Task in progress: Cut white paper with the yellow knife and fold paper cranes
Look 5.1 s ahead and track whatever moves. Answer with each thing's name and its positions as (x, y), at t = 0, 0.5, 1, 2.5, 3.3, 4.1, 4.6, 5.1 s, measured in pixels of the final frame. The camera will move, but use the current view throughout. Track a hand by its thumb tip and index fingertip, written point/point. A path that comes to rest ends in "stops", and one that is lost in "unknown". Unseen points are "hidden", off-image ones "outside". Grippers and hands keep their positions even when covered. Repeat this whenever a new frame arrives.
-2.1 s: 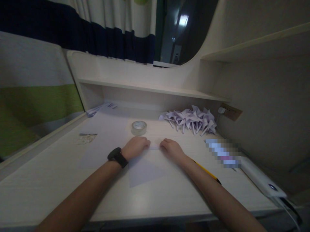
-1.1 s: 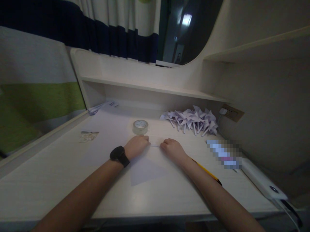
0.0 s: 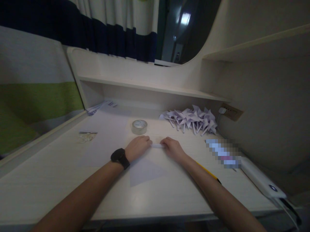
left hand: (150, 146)/(149, 147) (153, 145)/(157, 144) (154, 146)/(156, 145) (152, 145)/(157, 144) (153, 146)/(156, 148) (154, 146)/(157, 147) (154, 145)/(156, 148) (157, 144)/(158, 147)
right hand: (165, 146)/(160, 145) (161, 145)/(158, 144) (163, 147)/(158, 145) (161, 144)/(157, 142) (159, 146)/(157, 146) (160, 145)/(157, 145) (160, 146)/(157, 146) (162, 141)/(162, 136)

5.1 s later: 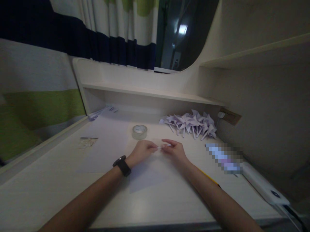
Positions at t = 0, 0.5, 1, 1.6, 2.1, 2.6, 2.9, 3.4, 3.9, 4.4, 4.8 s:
white paper rolled into a thin stick: (159, 148) (160, 147) (160, 147) (159, 146) (146, 127) (153, 128) (153, 128) (146, 121) (142, 120) (144, 123) (145, 123)
yellow utility knife: (204, 174) (204, 174) (204, 174) (204, 174) (204, 174) (192, 164) (192, 162) (186, 152) (164, 137) (162, 139) (161, 138)
left hand: (157, 149)/(157, 152) (159, 149)/(156, 154) (158, 148)/(158, 154) (157, 149)/(157, 153) (144, 133)/(146, 134) (147, 135)/(150, 130) (147, 132)/(149, 131) (146, 127)/(143, 128) (145, 127)/(141, 129) stops
right hand: (161, 146)/(161, 141) (162, 145)/(161, 144) (165, 141)/(162, 141) (166, 141)/(164, 142) (175, 150)/(174, 149) (196, 173)/(193, 166) (192, 172)/(189, 165) (186, 162)/(182, 157) (162, 144)/(162, 140) (160, 145)/(159, 141) (160, 145)/(159, 140)

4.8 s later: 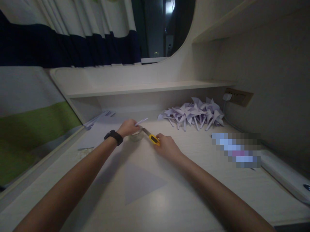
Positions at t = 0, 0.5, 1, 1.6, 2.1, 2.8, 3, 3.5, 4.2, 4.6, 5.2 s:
white paper rolled into a thin stick: (139, 122) (141, 123) (143, 123) (141, 112) (144, 134) (149, 143) (149, 142) (146, 140) (155, 143) (155, 143) (139, 141)
yellow utility knife: (154, 138) (153, 139) (145, 143) (163, 146) (166, 143) (174, 159) stops
left hand: (140, 128)/(136, 132) (141, 128)/(137, 130) (140, 127)/(138, 129) (142, 118)/(139, 120) (151, 143)/(153, 142) (155, 153)/(160, 148) (155, 151)/(160, 147) (144, 139)/(153, 146) (153, 146)/(153, 153) (154, 149)/(155, 155) (149, 144)/(152, 144)
right hand: (157, 144)/(156, 140) (156, 144)/(156, 141) (148, 148)/(149, 146) (167, 151)/(165, 147) (168, 145)/(168, 144) (156, 146)/(160, 147) (158, 144)/(161, 145) (161, 134)/(166, 124) (157, 137)/(169, 126) (157, 137)/(168, 126) (148, 149)/(154, 134)

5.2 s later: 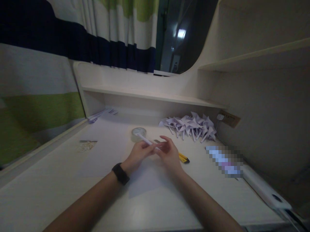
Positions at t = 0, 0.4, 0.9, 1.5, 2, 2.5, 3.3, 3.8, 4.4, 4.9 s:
white paper rolled into a thin stick: (148, 141) (149, 143) (153, 144) (151, 147) (152, 148) (151, 149) (152, 150) stops
left hand: (157, 145)/(159, 146) (150, 141)/(148, 140) (150, 141)/(150, 141) (153, 146)/(152, 153) (154, 148)/(153, 153) (153, 148)/(152, 153) (154, 149)/(154, 154) (154, 149)/(154, 154) (154, 151)/(156, 151) (155, 150)/(154, 150)
right hand: (155, 149)/(161, 137) (158, 147)/(163, 137) (162, 144)/(165, 137) (160, 147)/(161, 139) (159, 148)/(161, 141) (159, 147)/(160, 145) (155, 150)/(157, 149) (156, 150)/(157, 149) (157, 150)/(158, 145) (157, 149)/(159, 146)

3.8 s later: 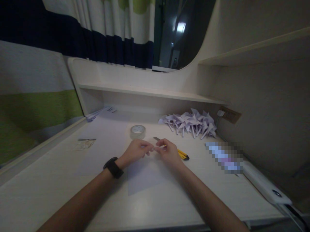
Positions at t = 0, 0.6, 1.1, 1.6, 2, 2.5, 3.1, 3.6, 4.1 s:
white paper rolled into a thin stick: (152, 147) (153, 148) (152, 148) (153, 148) (153, 148) (153, 149) (155, 144) (151, 137) (150, 147)
left hand: (153, 146)/(153, 151) (153, 148)/(155, 148) (154, 148)/(154, 147) (154, 149)/(154, 148) (154, 150)/(155, 149) (153, 149)/(154, 148) (152, 146)/(154, 147) (153, 140)/(153, 141) (154, 142)/(155, 144)
right hand: (156, 147)/(157, 146) (156, 147)/(157, 143) (157, 146)/(158, 143) (155, 148)/(155, 149) (155, 150)/(155, 148) (156, 149)/(155, 147) (157, 145)/(156, 142) (149, 135)/(150, 134) (151, 134)/(154, 133)

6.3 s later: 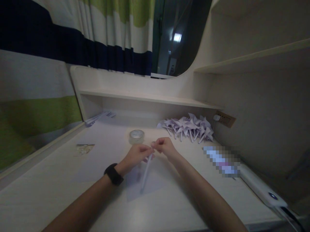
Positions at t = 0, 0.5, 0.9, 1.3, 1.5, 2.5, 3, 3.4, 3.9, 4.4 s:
white paper rolled into a thin stick: (146, 171) (146, 170) (147, 171) (147, 170) (145, 170) (137, 169) (136, 170) (137, 170) (133, 168) (131, 167)
left hand: (155, 150)/(154, 156) (154, 152)/(154, 157) (155, 153)/(155, 157) (154, 153)/(154, 156) (154, 152)/(154, 155) (154, 153)/(151, 159) (152, 154)/(151, 162) (153, 153)/(151, 161) (150, 154)/(149, 160) (151, 155)/(153, 159)
right hand: (150, 144)/(155, 149) (149, 147)/(152, 150) (150, 148)/(151, 150) (148, 147)/(151, 150) (148, 147)/(149, 148) (149, 149)/(150, 151) (149, 150)/(150, 152) (149, 149)/(149, 151) (148, 148)/(150, 153) (148, 150)/(150, 156)

